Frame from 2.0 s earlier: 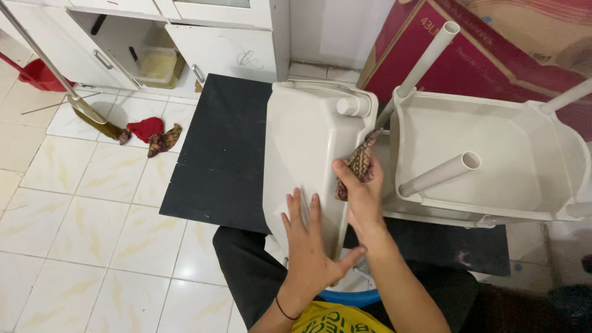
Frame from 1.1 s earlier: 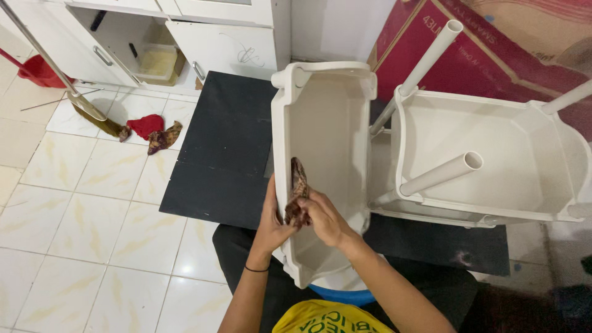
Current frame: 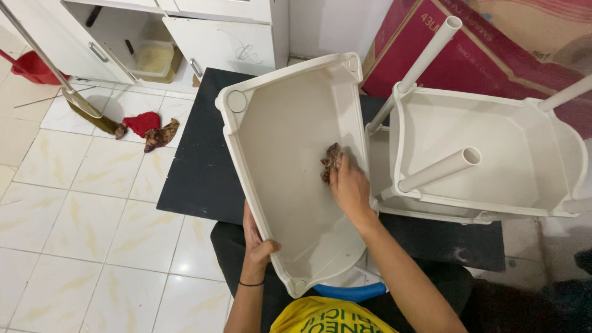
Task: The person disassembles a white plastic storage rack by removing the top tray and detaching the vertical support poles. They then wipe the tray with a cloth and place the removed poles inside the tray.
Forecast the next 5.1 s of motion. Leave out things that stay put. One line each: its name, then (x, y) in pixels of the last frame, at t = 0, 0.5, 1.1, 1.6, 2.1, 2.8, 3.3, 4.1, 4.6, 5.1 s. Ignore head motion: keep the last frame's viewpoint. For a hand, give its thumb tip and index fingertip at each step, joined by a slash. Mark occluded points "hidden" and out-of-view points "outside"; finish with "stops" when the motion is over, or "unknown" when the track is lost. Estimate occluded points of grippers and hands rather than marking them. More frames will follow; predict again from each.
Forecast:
white plastic tray: (296, 171) (272, 139) (257, 123) (239, 137) (277, 165) (288, 172) (259, 157) stops
brown patterned cloth: (331, 162) (284, 190) (291, 232) (330, 200) (333, 227) (340, 204) (306, 185) (370, 221) (433, 191) (407, 191)
white plastic pole: (439, 171) (439, 171) (439, 171) (439, 171) (439, 171) (439, 171) (439, 171) (439, 171) (439, 171) (426, 164)
white plastic pole: (578, 205) (578, 205) (578, 205) (578, 205) (578, 205) (578, 205) (578, 205) (578, 205) (578, 205) outside
white plastic pole: (567, 93) (567, 93) (567, 93) (567, 93) (567, 93) (567, 93) (567, 93) (567, 93) (567, 93) outside
left hand: (274, 246)/(257, 193) (250, 226)/(248, 191) (244, 222)/(233, 186) (221, 223)/(227, 196) (242, 209)/(244, 184) (252, 189)/(246, 183) (232, 187)/(219, 181) (333, 196)/(332, 174) (402, 200)/(397, 168) (397, 189)/(393, 170)
right hand: (332, 168)/(343, 149) (292, 196)/(291, 179) (310, 243)/(296, 230) (339, 209)/(332, 198) (336, 228)/(333, 219) (331, 208)/(335, 210) (298, 187)/(301, 194) (361, 215)/(367, 210) (418, 201)/(454, 179) (410, 198)/(413, 173)

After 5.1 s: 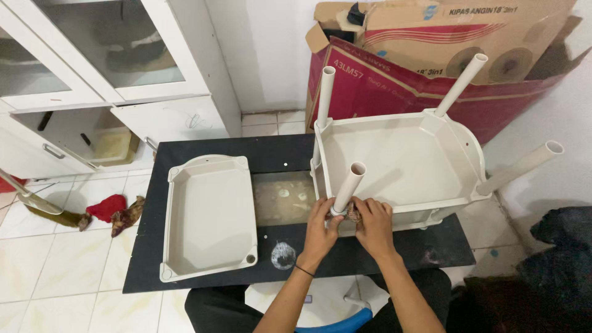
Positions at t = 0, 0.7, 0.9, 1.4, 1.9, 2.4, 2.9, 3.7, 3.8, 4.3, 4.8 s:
brown patterned cloth: (353, 214) (311, 227) (320, 234) (325, 258) (314, 232) stops
white plastic storage rack: (396, 166) (362, 176) stops
white plastic pole: (348, 189) (296, 202) (296, 197) (296, 197) (296, 197) (296, 197) (297, 194) (296, 196) (295, 196) (299, 187) (302, 185)
white plastic pole: (520, 168) (477, 180) stops
white plastic pole: (461, 85) (424, 93) stops
left hand: (342, 215)/(335, 198) (301, 224)/(293, 210) (301, 225)/(293, 210) (299, 220)/(291, 205) (300, 220)/(291, 205) (310, 220)/(290, 196) (306, 209)/(299, 195) stops
right hand: (359, 220)/(353, 196) (323, 236)/(311, 213) (322, 237)/(324, 218) (328, 262)/(327, 246) (312, 246)/(318, 217) (300, 205)/(305, 180) (277, 200)/(293, 208) (278, 198)/(291, 209) (279, 201)/(290, 210) (279, 188)/(291, 202) (281, 186)/(295, 198)

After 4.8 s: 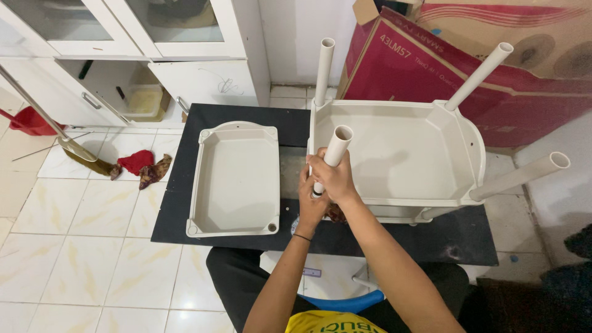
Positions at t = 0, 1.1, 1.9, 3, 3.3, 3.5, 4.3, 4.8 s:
white plastic storage rack: (395, 157) (393, 158) (393, 158) (393, 158) (393, 158) (393, 158) (385, 153) (382, 153)
white plastic pole: (332, 159) (242, 172) (227, 218) (227, 208) (255, 143) stops
white plastic pole: (520, 177) (520, 177) (520, 177) (520, 177) (520, 177) (520, 177) (510, 171) (507, 172)
left hand: (331, 187)/(326, 171) (263, 200)/(257, 184) (232, 224)/(227, 232) (256, 221)/(245, 206) (277, 207)/(269, 190) (294, 203)/(287, 181) (371, 208)/(366, 196) (364, 206)/(361, 196)
right hand: (309, 158)/(322, 172) (252, 189)/(247, 167) (250, 223)/(239, 211) (265, 222)/(254, 203) (278, 221)/(268, 193) (295, 223)/(284, 188) (369, 207)/(370, 189) (468, 186)/(497, 176)

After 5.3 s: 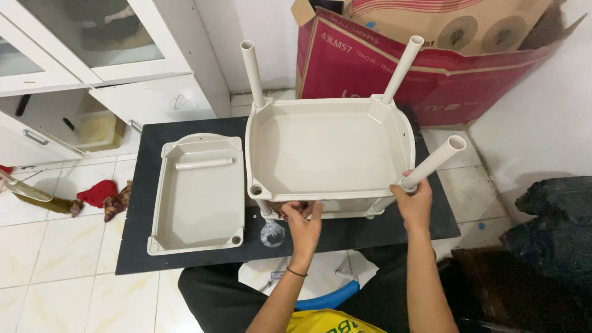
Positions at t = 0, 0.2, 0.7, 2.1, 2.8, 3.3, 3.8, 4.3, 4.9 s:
white plastic storage rack: (328, 153) (326, 155) (328, 168) (333, 147) (334, 146) (335, 145) (334, 146) (333, 145) (338, 152)
white plastic pole: (434, 164) (429, 173) (418, 228) (297, 193) (299, 192) (298, 193) (298, 193) (300, 182) (227, 204)
white plastic pole: (402, 70) (407, 77) (438, 116) (431, 176) (428, 182) stops
left hand: (320, 203)/(301, 204) (316, 198)/(293, 203) (302, 202)/(280, 199) (279, 137)/(280, 137) (297, 225)/(289, 189) (307, 209)/(303, 193) (307, 208)/(304, 195) (307, 211)/(303, 196) (235, 211)/(225, 195)
right hand: (392, 187)/(404, 176) (387, 195)/(403, 185) (369, 231)/(386, 227) (292, 229)/(301, 202) (297, 208)/(305, 178) (280, 193)/(287, 201) (282, 196)/(287, 204) (281, 181)/(290, 196) (233, 231)/(228, 210)

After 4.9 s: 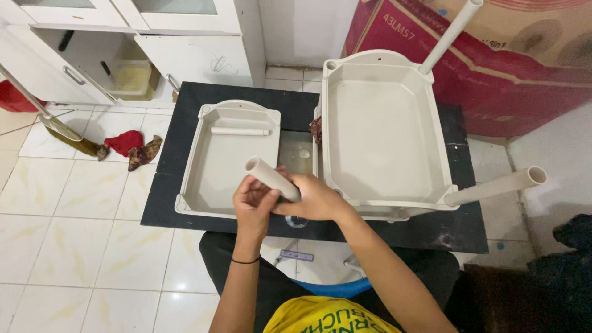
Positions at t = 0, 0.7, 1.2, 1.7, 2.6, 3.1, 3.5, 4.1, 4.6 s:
white plastic storage rack: (386, 136) (386, 136) (386, 136) (386, 136) (386, 136) (394, 142) (391, 148) (376, 148) (369, 146)
white plastic pole: (274, 179) (237, 168) (241, 161) (242, 156) (244, 143) stops
white plastic pole: (495, 188) (495, 188) (495, 188) (495, 188) (495, 188) (517, 199) (506, 198) (428, 224) (414, 216)
left hand: (276, 189)/(269, 170) (234, 168)/(204, 170) (239, 160)/(213, 163) (235, 158)/(215, 162) (269, 164)/(257, 154) (365, 206)/(357, 182) (372, 233)/(357, 216) (315, 197)/(304, 182) (339, 216)/(301, 188)
right hand: (274, 208)/(270, 185) (265, 178)/(259, 166) (266, 168)/(262, 161) (268, 171)/(264, 155) (272, 178)/(278, 146) (358, 204)/(364, 188) (401, 225)/(412, 208) (345, 215)/(349, 201) (453, 204)/(462, 192)

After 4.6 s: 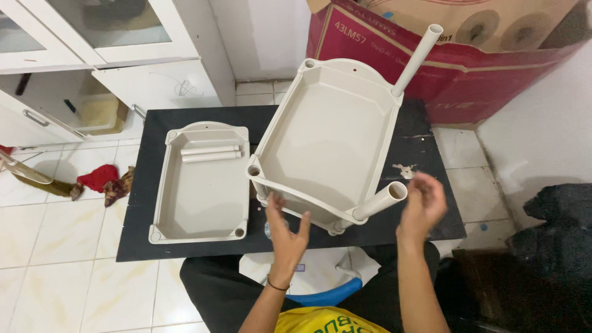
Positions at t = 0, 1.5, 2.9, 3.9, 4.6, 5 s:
white plastic storage rack: (328, 143) (361, 152) (360, 154) (362, 156) (364, 156) (365, 153)
white plastic pole: (379, 202) (295, 181) (297, 183) (296, 180) (301, 176) (302, 175)
left hand: (310, 213)/(272, 192) (296, 175)/(283, 145) (306, 189)/(294, 171) (307, 190)/(285, 165) (308, 194)/(302, 175) (310, 189)/(301, 174)
right hand: (411, 185)/(418, 173) (314, 196)/(338, 189) (273, 193)/(291, 201) (275, 190)/(292, 197) (279, 188)/(294, 196) (282, 177)/(292, 191)

